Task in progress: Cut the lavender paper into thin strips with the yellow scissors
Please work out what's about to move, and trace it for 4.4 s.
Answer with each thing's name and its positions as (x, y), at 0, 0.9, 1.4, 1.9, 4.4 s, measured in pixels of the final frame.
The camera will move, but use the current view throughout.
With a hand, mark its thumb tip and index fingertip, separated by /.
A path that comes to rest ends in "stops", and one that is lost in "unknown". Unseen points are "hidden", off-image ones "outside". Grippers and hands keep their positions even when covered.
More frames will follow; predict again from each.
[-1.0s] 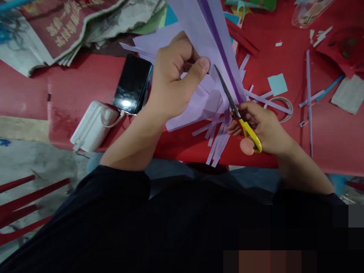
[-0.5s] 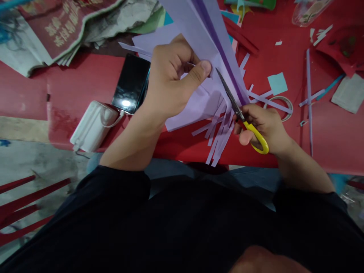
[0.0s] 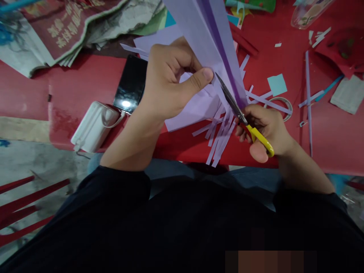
yellow-handled scissors: (246, 124) hidden hidden hidden outside
folded lavender paper: (212, 44) (211, 47) (214, 53) (209, 54) (310, 69)
left hand: (210, 67)/(200, 84) (216, 85)/(205, 89) (196, 65)/(183, 79) (208, 80)/(202, 82) (214, 146)/(255, 110)

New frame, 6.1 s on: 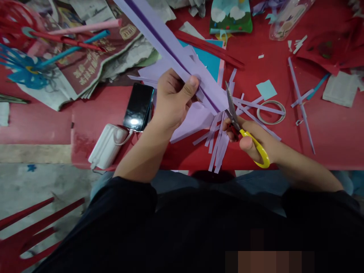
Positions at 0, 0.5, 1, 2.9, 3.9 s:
yellow-handled scissors: (244, 122) (238, 127) (236, 127) (235, 128) (237, 124)
folded lavender paper: (173, 53) (179, 59) (181, 59) (193, 65) (192, 65)
left hand: (193, 78)/(192, 74) (203, 82)/(198, 79) (203, 86)/(196, 79) (221, 101)/(216, 109) (221, 99)/(216, 106)

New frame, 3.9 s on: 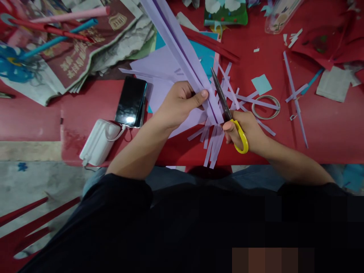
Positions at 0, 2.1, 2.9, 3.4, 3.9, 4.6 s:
yellow-handled scissors: (231, 118) (226, 121) (225, 122) (225, 121) (222, 122) (228, 124)
folded lavender paper: (183, 55) (171, 47) (179, 53) (178, 54) (191, 51) (204, 56)
left hand: (213, 92)/(209, 100) (203, 90)/(189, 69) (208, 96)/(198, 78) (208, 95)/(199, 79) (208, 93)/(199, 70) (218, 115)/(207, 74)
right hand: (220, 126)/(228, 131) (235, 141)/(216, 128) (224, 139)/(224, 131) (222, 135)/(222, 131) (220, 144)/(216, 131) (225, 156)/(212, 123)

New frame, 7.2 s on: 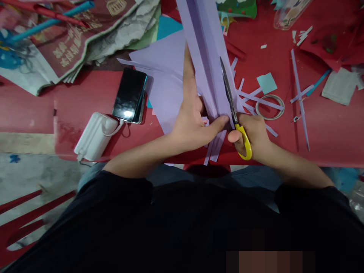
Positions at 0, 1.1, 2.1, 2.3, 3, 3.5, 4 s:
yellow-handled scissors: (235, 122) (230, 126) (236, 123) (236, 124) (237, 123) (227, 126) (229, 125)
folded lavender paper: hidden (197, 61) (218, 66) (217, 66) (218, 65) (195, 66) (198, 63)
right hand: (226, 140)/(240, 134) (219, 159)/(218, 129) (231, 147)/(222, 123) (230, 144)/(224, 125) (228, 141)/(229, 128) (221, 155)/(223, 136) (215, 158)/(217, 125)

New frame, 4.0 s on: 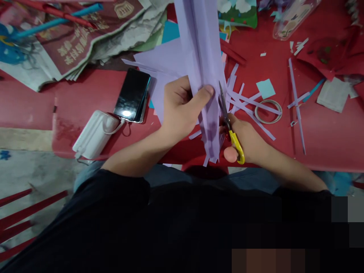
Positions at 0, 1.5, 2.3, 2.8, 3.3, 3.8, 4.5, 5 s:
yellow-handled scissors: (229, 127) (237, 129) (238, 130) (233, 131) (231, 131) (235, 129) stops
folded lavender paper: (203, 67) (218, 76) (214, 76) (207, 76) (209, 84) (220, 103) stops
left hand: (215, 87)/(203, 102) (232, 109)/(212, 122) (232, 111)/(212, 122) (209, 90)/(214, 88) (217, 92)/(209, 95) (231, 108)/(214, 111) (232, 109)/(214, 113) (228, 112)/(213, 112)
right hand: (215, 158)/(218, 127) (229, 150)/(224, 127) (228, 151)/(228, 132) (224, 154)/(226, 137) (210, 157)/(220, 130) (229, 165)/(219, 117) (226, 148)/(224, 127) (226, 148)/(226, 132)

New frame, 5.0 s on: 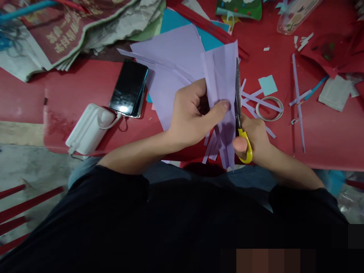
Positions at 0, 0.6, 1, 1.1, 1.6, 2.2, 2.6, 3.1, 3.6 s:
yellow-handled scissors: (239, 126) (234, 128) (233, 127) (235, 127) (237, 126) (237, 126) (239, 119) (255, 103) (281, 90)
folded lavender paper: (222, 97) (211, 105) (218, 114) (219, 116) (222, 121) (220, 118) (217, 114) (229, 97) (256, 79)
left hand: (231, 108)/(214, 108) (214, 83)/(210, 86) (227, 98)/(209, 98) (230, 101)/(209, 101) (231, 96)/(211, 106) (237, 94)/(211, 105) (225, 88)/(211, 94) (232, 125)/(226, 126) (232, 138)/(228, 134)
right hand: (228, 145)/(227, 128) (224, 150)/(226, 134) (213, 156)/(220, 129) (216, 157)/(220, 128) (222, 147)/(225, 126) (227, 149)/(230, 130) (219, 128)/(233, 131) (234, 102)/(234, 106) (253, 85)/(260, 94)

